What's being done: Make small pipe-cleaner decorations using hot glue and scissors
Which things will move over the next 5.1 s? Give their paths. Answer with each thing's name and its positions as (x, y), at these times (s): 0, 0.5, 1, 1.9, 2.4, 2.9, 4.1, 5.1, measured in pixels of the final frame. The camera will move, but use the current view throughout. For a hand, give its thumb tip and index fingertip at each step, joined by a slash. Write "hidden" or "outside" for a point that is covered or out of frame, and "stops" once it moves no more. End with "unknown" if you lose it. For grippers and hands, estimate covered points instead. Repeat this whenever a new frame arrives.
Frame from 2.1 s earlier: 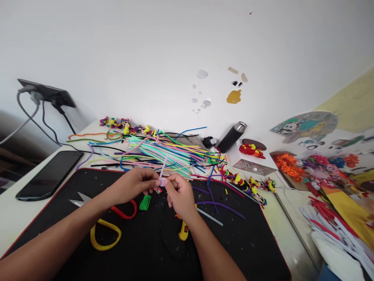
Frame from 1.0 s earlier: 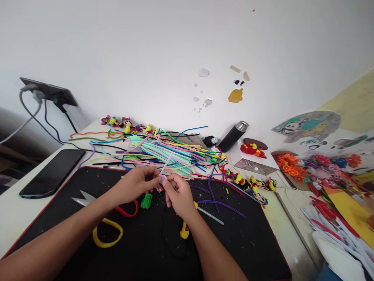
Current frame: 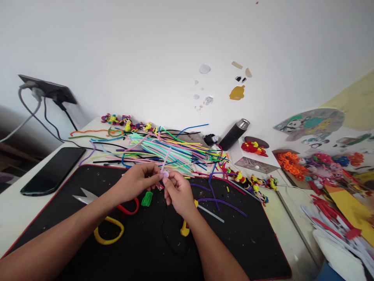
pale pink pipe-cleaner spiral: (165, 175) (162, 179) (162, 179) (161, 182) (163, 176) (170, 172) (166, 175) (165, 178)
folded green pipe-cleaner piece: (147, 199) (147, 199) (147, 199) (147, 199) (147, 199) (147, 200) (162, 174) (161, 176)
left hand: (167, 177)/(159, 180) (164, 180)/(157, 182) (166, 180)/(158, 183) (165, 180)/(158, 183) (167, 176)/(163, 178) (154, 188)/(143, 192) (166, 179)/(166, 171) (163, 181)/(168, 169)
right hand: (164, 177)/(164, 182) (161, 180)/(163, 188) (162, 179)/(165, 186) (162, 179)/(162, 186) (165, 176)/(165, 182) (172, 171)/(170, 176) (168, 175)/(168, 181) (166, 175)/(167, 184)

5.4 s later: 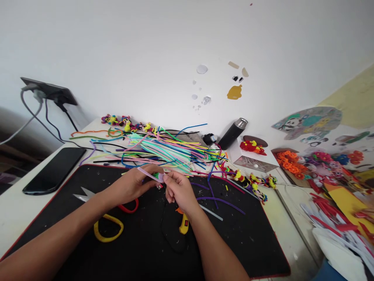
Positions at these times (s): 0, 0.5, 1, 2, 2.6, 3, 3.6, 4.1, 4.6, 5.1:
pale pink pipe-cleaner spiral: (164, 177) (164, 175) (164, 175) (174, 167) (171, 169) (148, 181) (139, 183) stops
folded green pipe-cleaner piece: (160, 177) (161, 175) (160, 176) (159, 174) (135, 156) (101, 162) (81, 175) (81, 179) (76, 181) (90, 177)
red and yellow handled scissors: (108, 213) (108, 213) (108, 213) (108, 213) (108, 213) (108, 213) (108, 213) (105, 209) (110, 207) (131, 192)
left hand: (159, 181)/(164, 175) (160, 180)/(163, 175) (158, 181)/(162, 178) (162, 180)/(160, 170) (141, 159)/(135, 153) (109, 163)/(106, 157) (87, 176)/(93, 168) (87, 179)/(93, 173) (81, 180)/(89, 173) (97, 176)/(102, 170)
right hand: (164, 174)/(166, 184) (166, 173)/(166, 181) (165, 174)/(166, 182) (178, 166)/(178, 174) (175, 168)/(176, 176) (147, 180)/(152, 187) (130, 197)/(133, 198) (109, 228)/(118, 204) (113, 222)/(119, 206) (123, 202)/(131, 189)

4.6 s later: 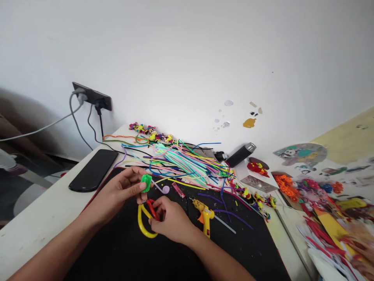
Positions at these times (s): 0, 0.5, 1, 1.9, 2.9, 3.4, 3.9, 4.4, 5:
folded green pipe-cleaner piece: (146, 183) (149, 181) (160, 190) (161, 166) (172, 160) (174, 160) (174, 162) (177, 166) (178, 166)
red and yellow handled scissors: (145, 209) (173, 197) (174, 205) (179, 203) (189, 190) (190, 192) (188, 194) (186, 196) (183, 196)
left hand: (148, 182)/(146, 176) (154, 180)/(150, 175) (164, 189)/(167, 188) (169, 171)/(167, 162) (176, 161)/(172, 157) (178, 163)/(172, 158) (178, 166)/(173, 160) (181, 169)/(175, 164) (184, 169)/(177, 165)
right hand: (149, 224)/(152, 209) (172, 204)/(169, 194) (172, 218)/(166, 208) (177, 204)/(168, 197) (193, 186)/(176, 181) (201, 192)/(176, 183) (189, 187)/(176, 187) (183, 189)/(174, 190) (175, 192)/(173, 192)

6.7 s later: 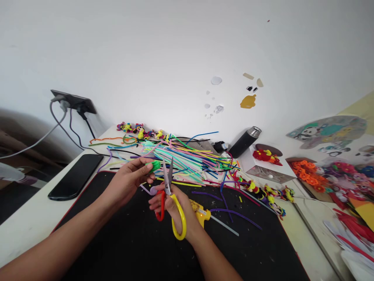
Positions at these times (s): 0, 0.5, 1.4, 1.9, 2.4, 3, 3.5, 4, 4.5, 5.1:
folded green pipe-cleaner piece: (155, 165) (154, 167) (153, 165) (154, 169) (156, 166) (155, 168) (155, 166) (152, 165) (153, 168) (165, 188)
left hand: (154, 165)/(153, 164) (158, 171)/(152, 165) (154, 167)/(153, 162) (158, 171)/(162, 164) (152, 166)/(158, 162) (152, 164)/(153, 163) (156, 170)/(154, 162) (151, 161)/(151, 164) (153, 163)/(153, 169) (169, 178)/(164, 189)
right hand: (168, 198)/(156, 190) (161, 194)/(159, 196) (168, 186)/(163, 192) (168, 185)/(162, 192) (167, 187)/(161, 194) (162, 193)/(157, 196) (161, 205)/(156, 192) (165, 210)/(154, 190) (162, 193)/(158, 193) (167, 189)/(165, 187)

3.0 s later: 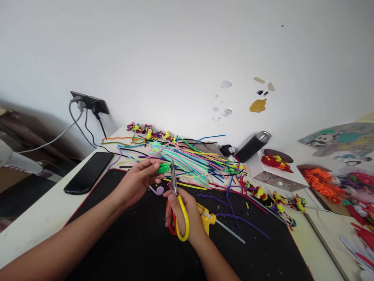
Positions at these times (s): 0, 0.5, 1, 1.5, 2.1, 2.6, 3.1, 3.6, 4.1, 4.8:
folded green pipe-cleaner piece: (163, 168) (163, 166) (160, 165) (162, 169) (172, 188) (173, 189) (165, 170) (161, 167) stops
red and yellow handled scissors: (176, 201) (176, 201) (176, 204) (178, 202) (183, 199) (186, 197) (181, 199) (173, 200) (172, 199) (171, 197)
left hand: (161, 165)/(161, 164) (164, 171)/(162, 163) (160, 161)/(159, 165) (162, 163)/(161, 169) (176, 179)/(171, 190) (177, 197)/(175, 188) (168, 173)/(165, 169) (166, 171)/(161, 166) stops
right hand: (169, 193)/(164, 196) (169, 205)/(163, 192) (173, 210)/(161, 190) (170, 194)/(164, 193) (174, 190)/(172, 188) (179, 186)/(176, 189) (175, 189)/(170, 192) (164, 191)/(160, 196) (164, 190)/(162, 196) (158, 191)/(163, 198)

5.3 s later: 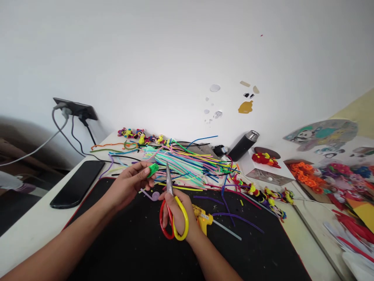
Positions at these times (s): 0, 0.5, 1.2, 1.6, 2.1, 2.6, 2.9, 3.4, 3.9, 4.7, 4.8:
folded green pipe-cleaner piece: (153, 169) (155, 170) (157, 176) (165, 189) (169, 192) (156, 173) (151, 168) stops
red and yellow handled scissors: (172, 201) (169, 204) (174, 204) (178, 201) (181, 199) (175, 203) (168, 205) (165, 203) stops
left hand: (152, 170)/(153, 169) (154, 171)/(154, 169) (159, 172)/(156, 179) (169, 182)/(162, 193) (170, 192)/(170, 189) (155, 170)/(153, 171) (151, 166)/(148, 169) (151, 169)/(147, 169) (151, 170)/(147, 170) (154, 171)/(148, 172) (155, 170)/(148, 172)
right hand: (167, 191)/(158, 199) (176, 199)/(156, 196) (168, 195)/(161, 196) (170, 193)/(167, 190) (174, 189)/(171, 190) (174, 194)/(163, 195) (164, 196)/(155, 198) (156, 194)/(153, 200) (152, 196)/(154, 202) stops

